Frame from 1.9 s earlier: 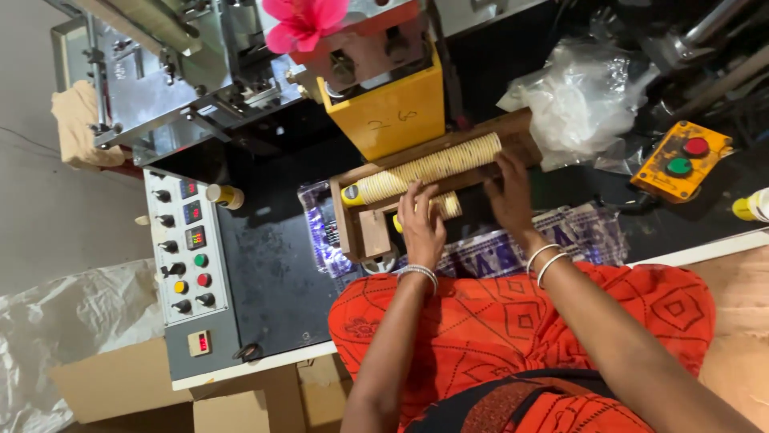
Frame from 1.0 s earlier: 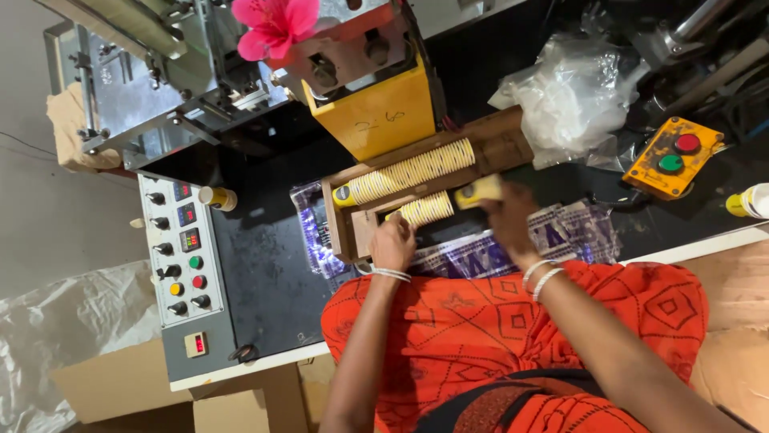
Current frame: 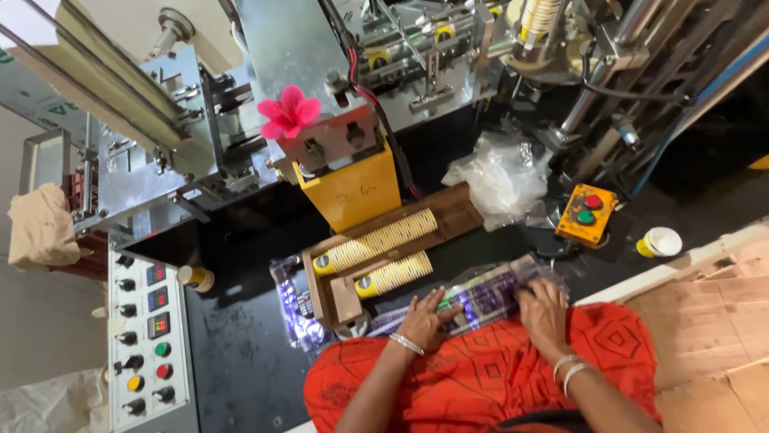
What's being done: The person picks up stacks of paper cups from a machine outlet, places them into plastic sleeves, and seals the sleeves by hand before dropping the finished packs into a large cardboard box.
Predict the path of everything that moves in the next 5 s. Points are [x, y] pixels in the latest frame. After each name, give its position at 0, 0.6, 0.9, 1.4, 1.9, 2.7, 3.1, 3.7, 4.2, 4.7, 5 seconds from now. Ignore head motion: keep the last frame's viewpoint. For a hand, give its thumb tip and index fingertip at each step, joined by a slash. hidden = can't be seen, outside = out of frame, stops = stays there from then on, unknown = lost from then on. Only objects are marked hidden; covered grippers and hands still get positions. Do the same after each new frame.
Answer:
long stack of yellow paper cups: [375, 242] [375, 242] [375, 242] [375, 242] [375, 242] [352, 238] [406, 268] [456, 360] [482, 389] [491, 379] [480, 313]
clear plastic sleeve with purple print: [481, 298] [490, 289] [487, 295] [484, 302] [474, 304] [366, 307] [367, 305] [385, 296] [441, 296] [483, 357] [477, 302]
left hand: [450, 337]/[462, 306] [475, 294]/[467, 284] [462, 302]/[460, 297] [448, 315]/[448, 312] [450, 311]/[449, 310] [324, 258]/[321, 262] [342, 257]/[339, 257] [371, 272]/[367, 262] [448, 280]/[452, 278] [496, 419]/[493, 415] [529, 343]/[523, 340]
right hand: [522, 300]/[521, 293] [489, 301]/[495, 306] [467, 320]/[475, 323] [483, 302]/[479, 292] [463, 317]/[458, 302] [396, 249]/[392, 222] [436, 270]/[435, 257] [431, 292]/[412, 299] [463, 299]/[442, 292] [529, 412]/[521, 406] [517, 359]/[504, 345]

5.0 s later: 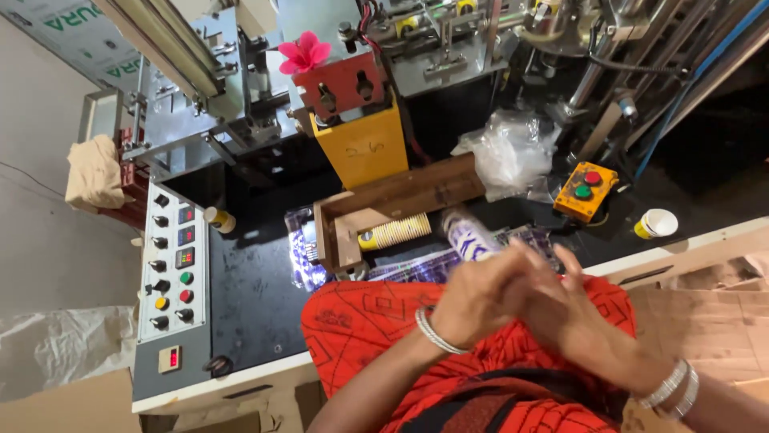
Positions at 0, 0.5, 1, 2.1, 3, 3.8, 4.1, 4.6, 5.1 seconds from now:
long stack of yellow paper cups: [483, 253] [512, 333] [505, 236] [479, 296] [480, 289] [472, 331] [469, 334] [392, 300] outside
clear plastic sleeve with purple print: [481, 250] [510, 317] [503, 232] [481, 289] [480, 283] [472, 325] [469, 330] [391, 296] outside
left hand: [525, 280]/[520, 276] [458, 242]/[468, 239] [458, 203]/[468, 183] [477, 240]/[495, 244] [480, 261]/[462, 256] [487, 280]/[472, 278] [493, 295]/[492, 272] [418, 348]/[410, 297] outside
right hand: [514, 308]/[503, 291] [559, 270]/[556, 274] [575, 228]/[554, 207] [536, 246]/[524, 245] [479, 288]/[483, 247] [497, 278]/[492, 281] [503, 288]/[508, 294] [441, 213]/[442, 227] [406, 251]/[404, 221]

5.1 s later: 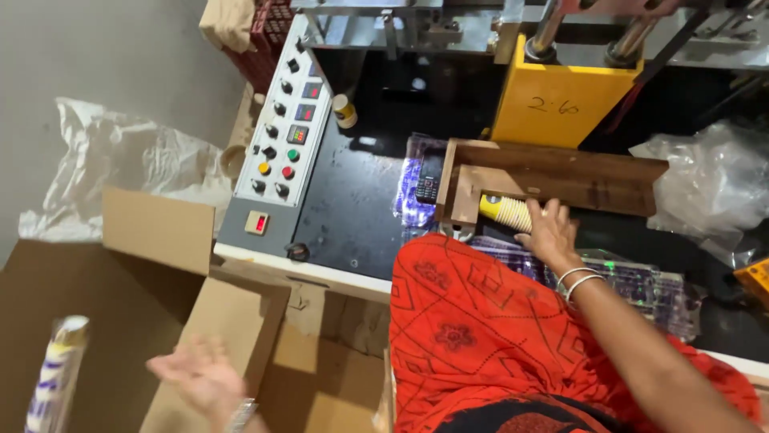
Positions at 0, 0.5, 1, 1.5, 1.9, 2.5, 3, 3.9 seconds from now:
short stack of yellow paper cups: [514, 214] [531, 161] stops
long stack of yellow paper cups: hidden hidden outside outside outside [561, 218] [555, 213] [498, 206]
left hand: [168, 361]/[168, 350] [426, 217]/[403, 204] [447, 228]/[438, 218] [447, 226]/[442, 218] [448, 212]/[448, 207] [464, 204]/[462, 203] [525, 236]/[561, 208] [496, 197]/[503, 181]
right hand: [517, 236]/[528, 204] [536, 201]/[561, 195] outside outside unknown

